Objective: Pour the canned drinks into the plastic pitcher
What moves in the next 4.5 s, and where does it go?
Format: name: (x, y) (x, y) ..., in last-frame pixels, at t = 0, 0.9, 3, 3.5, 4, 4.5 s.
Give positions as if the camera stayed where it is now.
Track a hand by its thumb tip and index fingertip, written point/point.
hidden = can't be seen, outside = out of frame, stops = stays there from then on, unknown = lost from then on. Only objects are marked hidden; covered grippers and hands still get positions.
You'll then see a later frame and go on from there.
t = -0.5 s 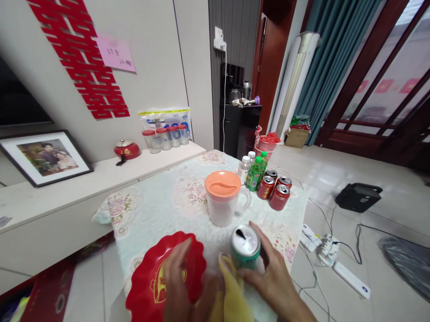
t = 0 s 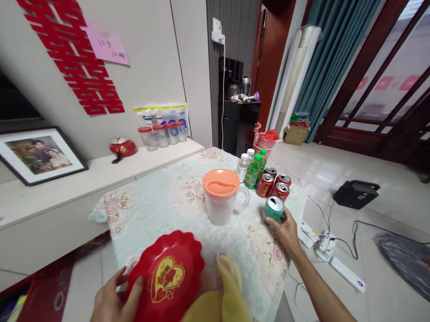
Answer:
red scalloped plate: (165, 277) (195, 259) (191, 268) stops
left hand: (139, 275)/(127, 270) (177, 274)/(169, 257) (152, 301)/(122, 281) (149, 301)/(110, 287) (157, 297)/(124, 278) (208, 250)/(189, 214)
right hand: (266, 216)/(275, 203) (261, 242)/(259, 238) unknown

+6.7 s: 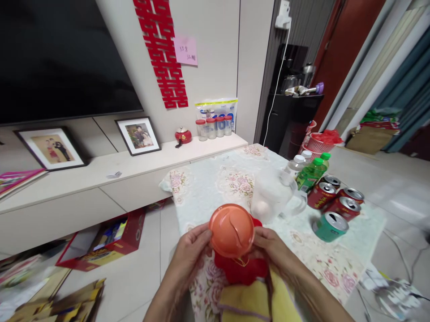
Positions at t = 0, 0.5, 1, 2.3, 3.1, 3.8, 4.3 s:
teal drink can: (331, 227) (331, 227) (339, 226) (372, 214) (331, 181) (319, 181) (318, 182)
orange pitcher lid: (231, 230) (239, 245) (233, 243) stops
left hand: (214, 229)/(219, 224) (228, 242)/(227, 235) (252, 227)/(234, 197) (262, 227)/(257, 206) (272, 218)/(284, 206) stops
right hand: (246, 233)/(248, 242) (266, 251)/(263, 255) (331, 232)/(343, 227) (345, 220)/(352, 203) (320, 196)/(314, 173) (316, 197)/(306, 179) (317, 197)/(306, 182)

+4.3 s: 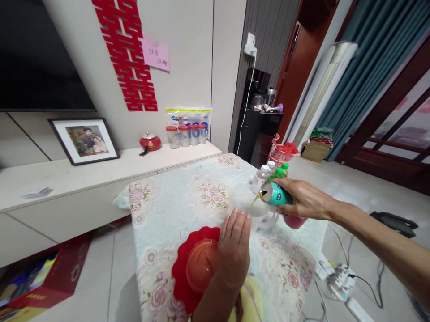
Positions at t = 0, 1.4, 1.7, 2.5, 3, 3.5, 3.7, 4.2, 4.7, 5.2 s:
teal drink can: (276, 194) (274, 193) (273, 194) (269, 195) (265, 197) (261, 200) (260, 201) (256, 204) (253, 202) (250, 199)

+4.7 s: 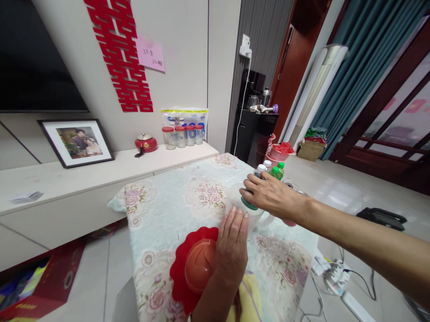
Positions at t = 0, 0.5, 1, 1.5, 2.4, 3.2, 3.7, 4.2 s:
teal drink can: (250, 200) (247, 198) (248, 195) (262, 233) (149, 210) (162, 204) stops
red drink can: hidden hidden hidden hidden (294, 213) (296, 210) (296, 226) (285, 259)
left hand: (237, 230)/(247, 215) (237, 231)/(247, 215) (235, 230)/(247, 216) (245, 266)/(229, 227) (157, 213)/(144, 203) unknown
right hand: (257, 198)/(247, 195) (247, 192)/(245, 194) (257, 197)/(244, 188) (266, 250)/(253, 207) (301, 238)/(302, 234) (287, 210)/(293, 209) (285, 226)/(293, 227) (270, 272)/(275, 246)

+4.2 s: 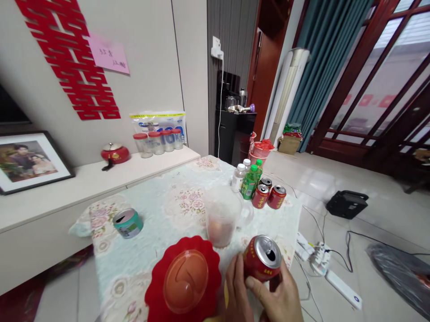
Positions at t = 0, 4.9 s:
red drink can: (261, 259) (239, 187)
left hand: (251, 293)/(239, 256) (204, 235)/(216, 214)
right hand: (248, 275)/(254, 246) (250, 191)/(237, 183)

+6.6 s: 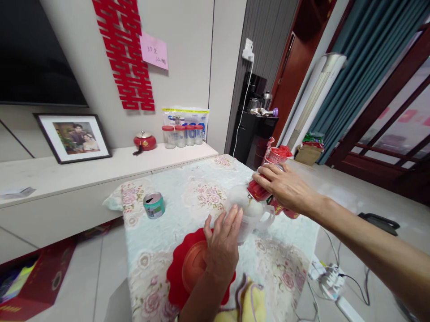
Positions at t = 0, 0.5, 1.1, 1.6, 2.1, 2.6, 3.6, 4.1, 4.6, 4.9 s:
red drink can: (261, 188) (258, 189) (255, 193) (251, 189) (258, 187) (225, 279) (175, 232) (160, 218) stops
red drink can: (292, 213) (292, 213) (292, 213) (292, 213) (292, 213) (292, 213) (292, 213) (303, 203) (311, 214) (313, 207)
left hand: (227, 229)/(241, 212) (228, 228)/(241, 211) (228, 229)/(241, 211) (228, 228)/(242, 212) (225, 232)/(240, 212) (244, 316)/(220, 253) unknown
right hand: (272, 192)/(254, 181) (269, 189)/(252, 181) (260, 187)/(249, 183) (253, 187)/(245, 186) (264, 194)/(254, 175) (231, 307)/(222, 249) (300, 233)/(302, 228) (291, 207)/(300, 197) (295, 217)/(300, 214) (294, 216)/(295, 202)

